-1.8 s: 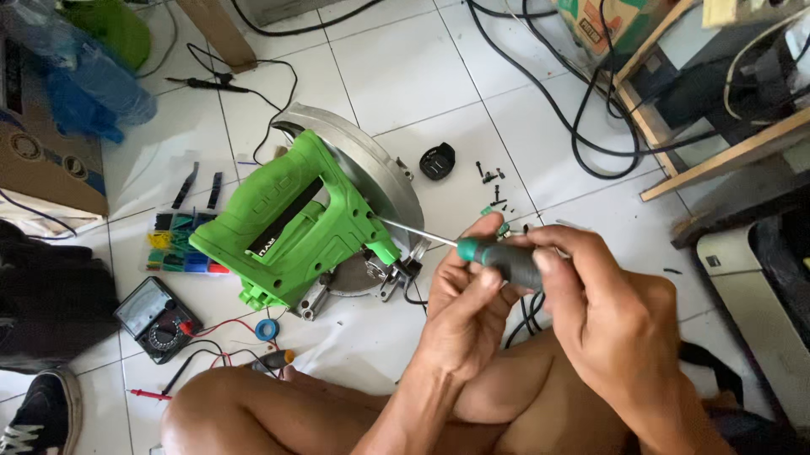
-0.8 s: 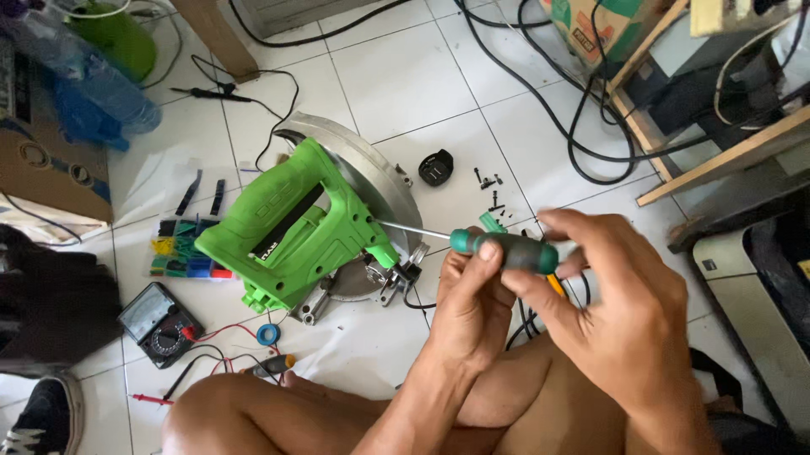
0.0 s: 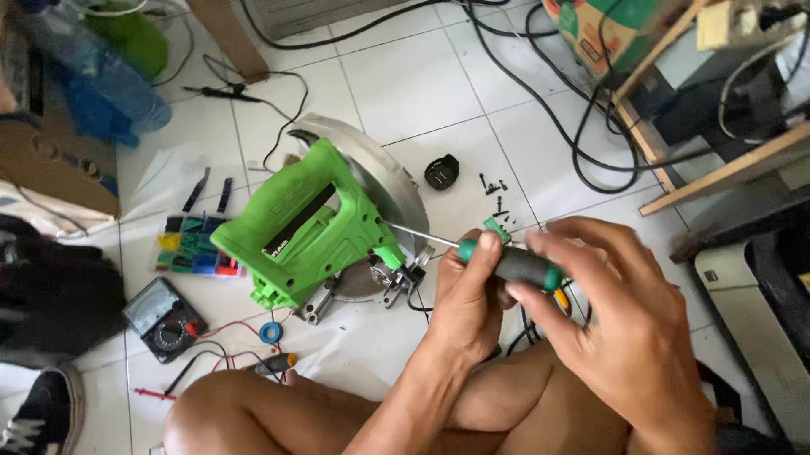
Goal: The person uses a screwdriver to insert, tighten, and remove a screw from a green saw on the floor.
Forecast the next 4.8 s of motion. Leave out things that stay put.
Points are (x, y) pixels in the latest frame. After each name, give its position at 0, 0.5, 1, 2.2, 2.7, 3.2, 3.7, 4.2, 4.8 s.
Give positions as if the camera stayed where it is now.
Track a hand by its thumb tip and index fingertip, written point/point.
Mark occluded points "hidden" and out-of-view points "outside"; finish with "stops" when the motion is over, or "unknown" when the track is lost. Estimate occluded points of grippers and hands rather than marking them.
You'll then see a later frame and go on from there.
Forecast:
green and grey handled screwdriver: (473, 250) (469, 242) (470, 252) (470, 247) (464, 251) (465, 260) (464, 241) (453, 247) (452, 231)
left hand: (493, 234)/(489, 264) (483, 235)/(496, 259) (481, 256)/(488, 245) (458, 234)/(472, 253) (460, 261)/(460, 214) (450, 237)/(467, 256) (458, 251)/(472, 209) (289, 326)/(286, 311) (299, 207)/(325, 218)
right hand: (515, 280)/(532, 236) (528, 275)/(517, 251) (529, 252)/(523, 234) (519, 277)/(511, 255) (506, 259)/(507, 240) (487, 287)/(498, 242) (487, 266)/(513, 237) (475, 233)/(477, 252) (445, 239)/(496, 239)

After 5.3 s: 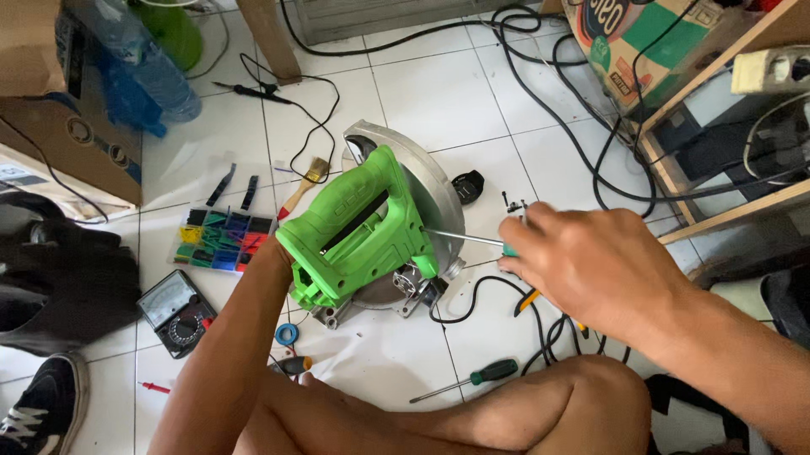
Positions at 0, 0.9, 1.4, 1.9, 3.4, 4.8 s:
green and grey handled screwdriver: (509, 245) (513, 254) (475, 247) (487, 227) (451, 335) hidden
green miter saw: (370, 225) (371, 232) (381, 228) (365, 197) (373, 195) (373, 195)
left hand: (331, 169)/(357, 176) (338, 171)/(359, 183) (363, 181)/(385, 199) (361, 170)/(384, 176) (388, 245)/(369, 239) (389, 308)/(394, 308)
right hand: (500, 265)/(522, 238) (570, 267)/(527, 254) (458, 257)/(470, 238) (481, 247)/(489, 222) (450, 332)/(451, 328) (406, 321)/(408, 311)

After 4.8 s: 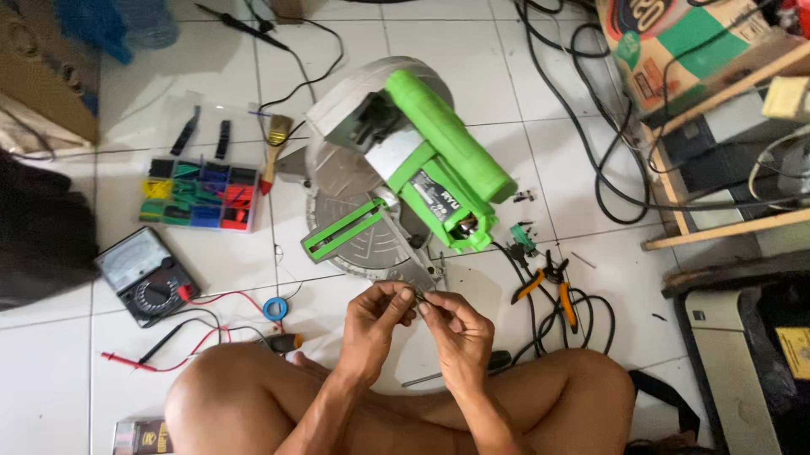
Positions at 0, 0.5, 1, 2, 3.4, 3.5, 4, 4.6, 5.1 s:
green and grey handled screwdriver: hidden (451, 322) (460, 366) (438, 363) (441, 365) (441, 365) (443, 368) (442, 368) (446, 375)
small black screw: (418, 296) (373, 267) (369, 272) (369, 274) (368, 279) (369, 279) (369, 282) (373, 283) (385, 294)
left hand: (408, 293)/(411, 293) (374, 275)/(379, 273) (362, 275)/(374, 276) (367, 279)/(378, 276) (366, 289)/(386, 276) (368, 289)/(387, 285) (367, 291)/(385, 291) (375, 292)/(378, 274) (384, 301)/(385, 294)
right hand: (424, 308)/(426, 297) (432, 335)/(454, 313) (463, 387)/(471, 365) (446, 385)/(452, 367) (452, 389)/(462, 375) (452, 390)/(459, 373) (442, 387)/(465, 382) (446, 390)/(462, 378) (445, 386)/(454, 372)

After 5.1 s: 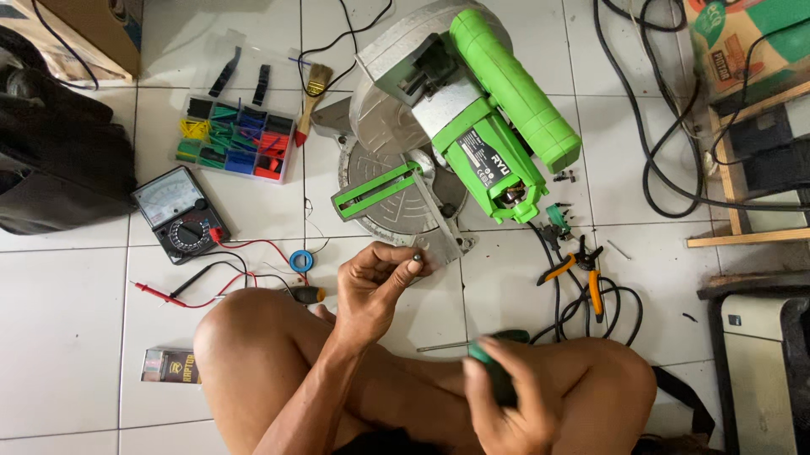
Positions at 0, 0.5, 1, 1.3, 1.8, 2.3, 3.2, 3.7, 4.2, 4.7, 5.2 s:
green and grey handled screwdriver: (475, 345) (477, 350) (462, 245) (457, 252) (456, 253) (460, 259) (479, 320) (483, 342) (478, 342) (471, 343) (455, 348)
small black screw: (418, 258) (419, 262) (429, 271) (434, 275) (442, 284) (439, 286) (423, 262) (427, 256) (410, 261) stops
left hand: (416, 265)/(417, 259) (418, 268)/(417, 263) (426, 280)/(429, 270) (430, 285)/(428, 264) (433, 290)/(434, 280) (431, 290)/(437, 285) (414, 267)/(412, 281) (411, 265)/(409, 284) (398, 259)/(400, 289) (395, 255)/(398, 291) (394, 254)/(397, 288)
right hand: (473, 356)/(484, 343) (474, 367)/(486, 351) (454, 285)/(456, 259) (457, 286)/(450, 270) (452, 291)/(449, 275) (450, 297)/(445, 280) (480, 345)/(485, 321) (483, 359)/(487, 341) (478, 360)/(480, 339) (465, 367)/(474, 348) (449, 364)/(453, 342)

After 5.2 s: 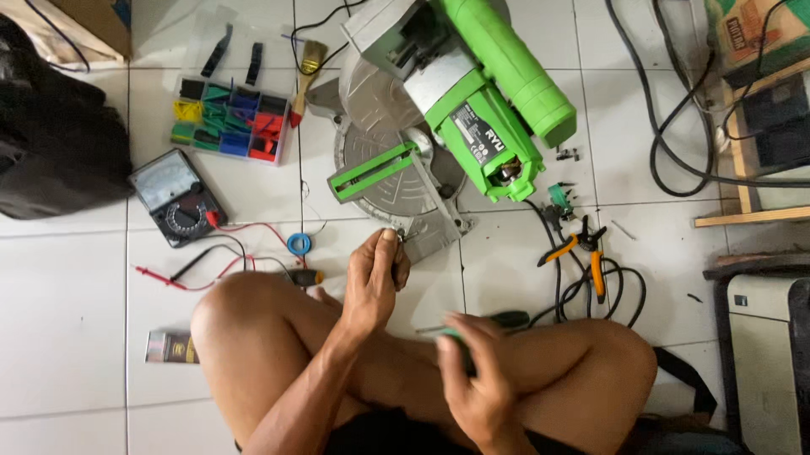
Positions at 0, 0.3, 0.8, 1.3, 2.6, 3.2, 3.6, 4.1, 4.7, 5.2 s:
green and grey handled screwdriver: (451, 326) (471, 282) (473, 263) (483, 270) (474, 236) stops
small black screw: (402, 236) hidden hidden hidden (468, 260) (449, 258) (476, 279) (469, 288) (472, 290) (467, 280)
left hand: (388, 233)/(392, 268) (411, 247)/(403, 284) (458, 289)/(441, 304) (468, 294)/(458, 306) (460, 270)/(454, 259) (451, 262)/(450, 251) (477, 291)/(472, 269) (467, 297)/(467, 284) (460, 292)/(468, 280) (460, 301)/(458, 284)
right hand: (445, 342)/(449, 320) (462, 311)/(458, 285) (473, 299)/(469, 281) (483, 299)/(476, 300) (570, 202)/(566, 199) (566, 198)/(565, 198) (491, 284)/(504, 280) (483, 295)/(488, 293) (486, 290)/(482, 286) (471, 299)/(472, 292)

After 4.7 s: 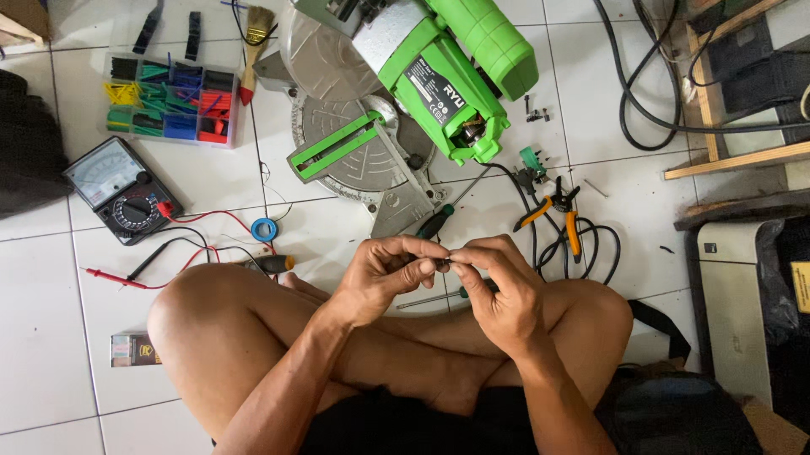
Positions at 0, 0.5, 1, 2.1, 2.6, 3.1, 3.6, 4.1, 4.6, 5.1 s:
green miter saw: (391, 77) (391, 77) (391, 77) (391, 77) (391, 77) (391, 77) (387, 67) (377, 64) (374, 61) (384, 62)
small black screw: (444, 262) (438, 253) (441, 244) (437, 258) (433, 256) (431, 216) (394, 114) (378, 107) (379, 104) hidden
left hand: (433, 266)/(441, 252) (433, 274)/(430, 258) (440, 262)/(438, 251) (428, 255)/(425, 266) (415, 241)/(415, 270) (398, 226)/(412, 231) (364, 204)/(385, 216) (357, 203)/(381, 214) (359, 202)/(385, 216) (353, 201)/(374, 206)
right hand: (458, 261)/(453, 257) (443, 271)/(444, 264) (450, 260)/(446, 254) (443, 273)/(451, 263) (436, 263)/(439, 251) (435, 225)/(442, 220) (403, 112)/(394, 128) (382, 112)/(385, 119) (382, 119)/(378, 116) (437, 203)/(448, 185)

